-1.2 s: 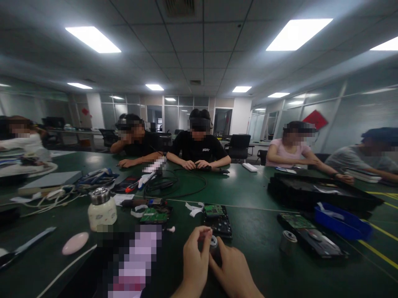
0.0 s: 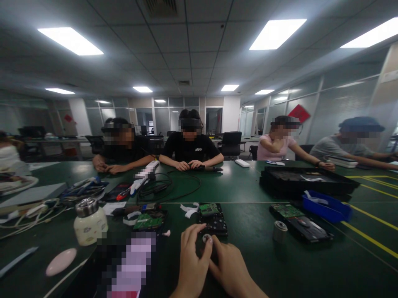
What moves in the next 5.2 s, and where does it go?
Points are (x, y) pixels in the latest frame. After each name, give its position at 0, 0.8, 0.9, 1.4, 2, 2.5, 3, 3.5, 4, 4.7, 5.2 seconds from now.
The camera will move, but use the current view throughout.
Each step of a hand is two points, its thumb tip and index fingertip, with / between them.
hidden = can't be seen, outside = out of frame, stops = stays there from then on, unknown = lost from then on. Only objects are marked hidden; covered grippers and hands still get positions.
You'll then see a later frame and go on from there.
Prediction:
left hand: (208, 238)/(206, 227) (195, 236)/(202, 228) (179, 245)/(190, 238) (161, 278)/(172, 261) (200, 233)/(207, 236) (199, 235)/(209, 243) (201, 234)/(204, 228) (208, 242)/(210, 230) (187, 242)/(195, 234) (156, 280)/(172, 257) (199, 232)/(209, 228)

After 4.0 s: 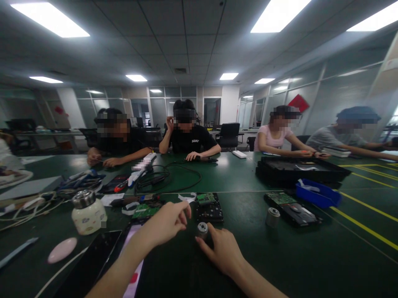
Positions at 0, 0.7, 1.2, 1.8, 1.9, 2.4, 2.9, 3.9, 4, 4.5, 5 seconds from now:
left hand: (185, 228)/(192, 220) (156, 262)/(171, 242) (196, 219)/(206, 215) (200, 226)/(212, 217) (201, 223)/(208, 215) (207, 230)/(209, 213) (204, 225)/(211, 219) (154, 260)/(170, 242) (153, 260)/(168, 242) (155, 251)/(166, 240) unknown

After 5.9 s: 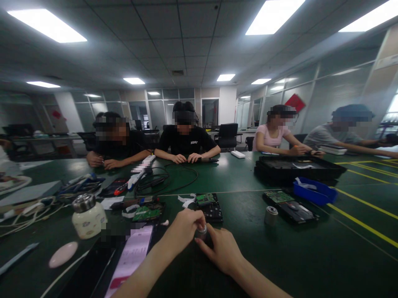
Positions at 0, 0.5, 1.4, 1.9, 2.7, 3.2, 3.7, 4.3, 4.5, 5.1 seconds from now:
small gray metal cylinder: (201, 233) (202, 232) (203, 234) (203, 232) (209, 236) (210, 233) (211, 234) (212, 234) (208, 233) (205, 237)
left hand: (195, 224)/(204, 229) (203, 226)/(205, 221) (204, 226)/(208, 217) (202, 224)/(204, 216) (169, 240)/(172, 230) (189, 227)/(186, 228) (207, 226)/(203, 223) (209, 228)/(209, 219) (211, 233)/(206, 216) (213, 244)/(214, 226)
right hand: (199, 238)/(203, 234) (199, 238)/(203, 234) (199, 238)/(203, 234) (200, 237)/(204, 233) (204, 239)/(212, 237) (206, 237)/(212, 232) (207, 236)/(211, 232) (207, 238)/(210, 232) (214, 234)/(210, 222) (209, 227)/(208, 225)

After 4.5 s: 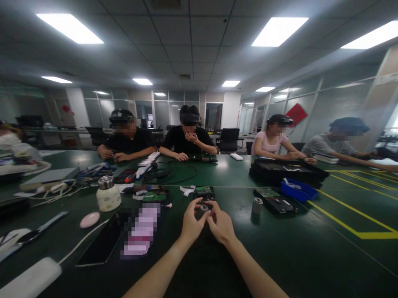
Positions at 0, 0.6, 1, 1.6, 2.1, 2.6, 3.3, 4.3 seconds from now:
left hand: (207, 211)/(203, 199) (208, 220)/(210, 207) (207, 217)/(205, 208) (206, 216)/(203, 208) (207, 216)/(204, 206) (207, 218)/(207, 206) (206, 218)/(207, 206) (205, 216)/(202, 205)
right hand: (209, 213)/(206, 204) (206, 207)/(205, 207) (219, 203)/(218, 204) (223, 211)/(222, 210) (222, 203)/(219, 200) (208, 207)/(203, 203) (206, 208)/(200, 202) (219, 205)/(221, 209)

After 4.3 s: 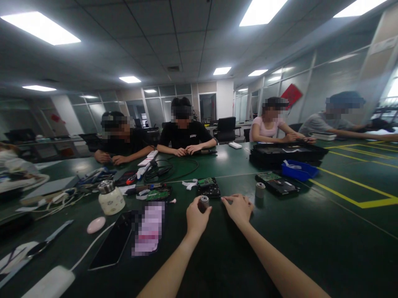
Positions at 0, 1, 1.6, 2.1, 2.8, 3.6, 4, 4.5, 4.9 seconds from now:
left hand: (210, 207)/(205, 197) (211, 209)/(209, 196) (210, 208)/(208, 196) (210, 208)/(208, 195) (210, 209)/(206, 199) (212, 211)/(211, 199) (208, 206)/(205, 195) (197, 197)/(198, 195) (193, 204)/(193, 204)
right hand: (222, 194)/(225, 198) (212, 197)/(208, 196) (212, 197)/(207, 190) (217, 192)/(215, 190) (224, 194)/(224, 193) (210, 199)/(204, 197) (219, 196)/(212, 190) (219, 199)/(219, 208) (211, 199)/(214, 202)

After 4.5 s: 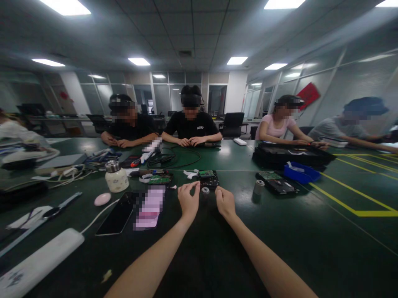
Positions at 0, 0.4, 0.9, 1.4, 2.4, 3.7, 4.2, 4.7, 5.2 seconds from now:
left hand: (198, 186)/(199, 184) (193, 192)/(193, 192) (202, 188)/(203, 184) (205, 188)/(206, 185) (197, 185)/(198, 184) (204, 187)/(206, 186) (205, 187)/(206, 189) (204, 186)/(205, 187) (198, 190)/(199, 192)
right hand: (219, 190)/(217, 198) (211, 189)/(214, 193) (212, 190)/(213, 194) (217, 191)/(215, 199) (206, 200)/(205, 193) stops

